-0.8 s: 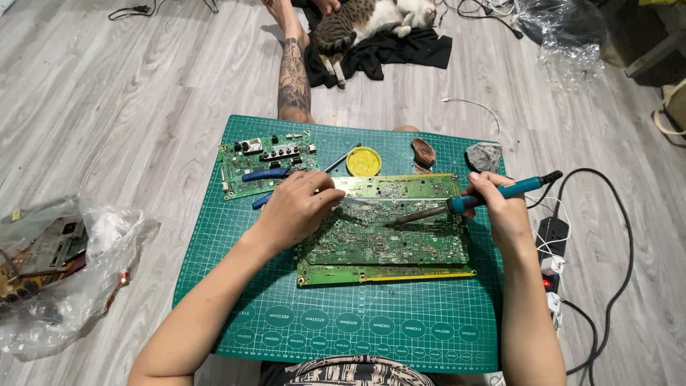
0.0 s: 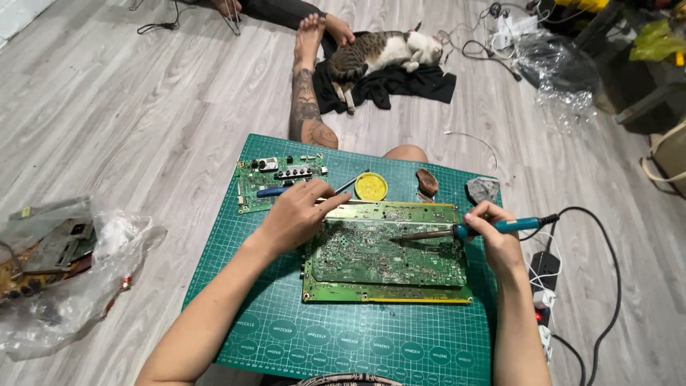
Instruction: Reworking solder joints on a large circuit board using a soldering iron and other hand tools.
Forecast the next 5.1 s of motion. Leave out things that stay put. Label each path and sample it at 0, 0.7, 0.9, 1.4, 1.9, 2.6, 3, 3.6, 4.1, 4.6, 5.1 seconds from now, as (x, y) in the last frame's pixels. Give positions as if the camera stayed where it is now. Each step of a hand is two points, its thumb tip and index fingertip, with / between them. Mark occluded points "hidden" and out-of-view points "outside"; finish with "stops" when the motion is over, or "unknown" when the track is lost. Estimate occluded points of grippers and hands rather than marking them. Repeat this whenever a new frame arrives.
teal soldering iron: (472, 231) (477, 219) (476, 216) (467, 216) (473, 220) (467, 222) (464, 219) (457, 216) (449, 218) (444, 221) (437, 224)
metal tweezers: (348, 203) (351, 204) (347, 202) (350, 205) (334, 214) (348, 215) (347, 218) (348, 220) (343, 223) stops
left hand: (331, 196)/(347, 196) (316, 197)/(350, 196) (313, 197)/(346, 192) (314, 201)/(346, 194) (327, 195)/(340, 195) (346, 218)/(345, 207) (345, 218)/(343, 211) (345, 213)/(341, 216) (339, 206)/(335, 219) (332, 207)/(335, 221) (327, 210)/(336, 223)
right hand: (465, 214)/(467, 223) (478, 201)/(475, 211) (478, 194)/(473, 209) (472, 194)/(469, 208) (476, 198)/(473, 211) (471, 195)/(469, 214) (468, 195)/(466, 214) (462, 195)/(458, 211) (452, 199)/(448, 212) (444, 204)/(442, 214) (438, 210)/(437, 216)

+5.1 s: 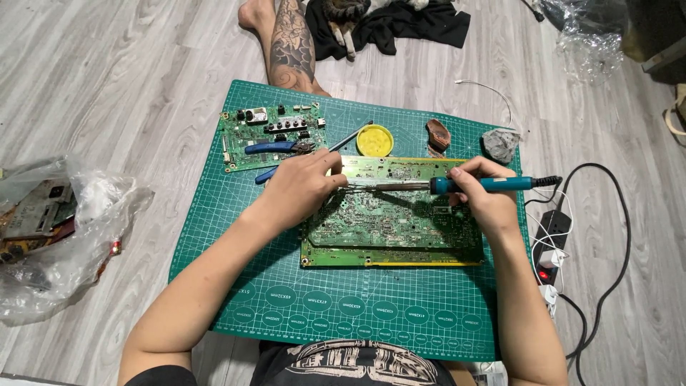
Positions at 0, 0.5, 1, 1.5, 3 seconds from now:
right hand: (453, 170)/(452, 177) (465, 164)/(462, 175) (465, 163)/(461, 172) (452, 168)/(448, 175) (443, 174)/(444, 179)

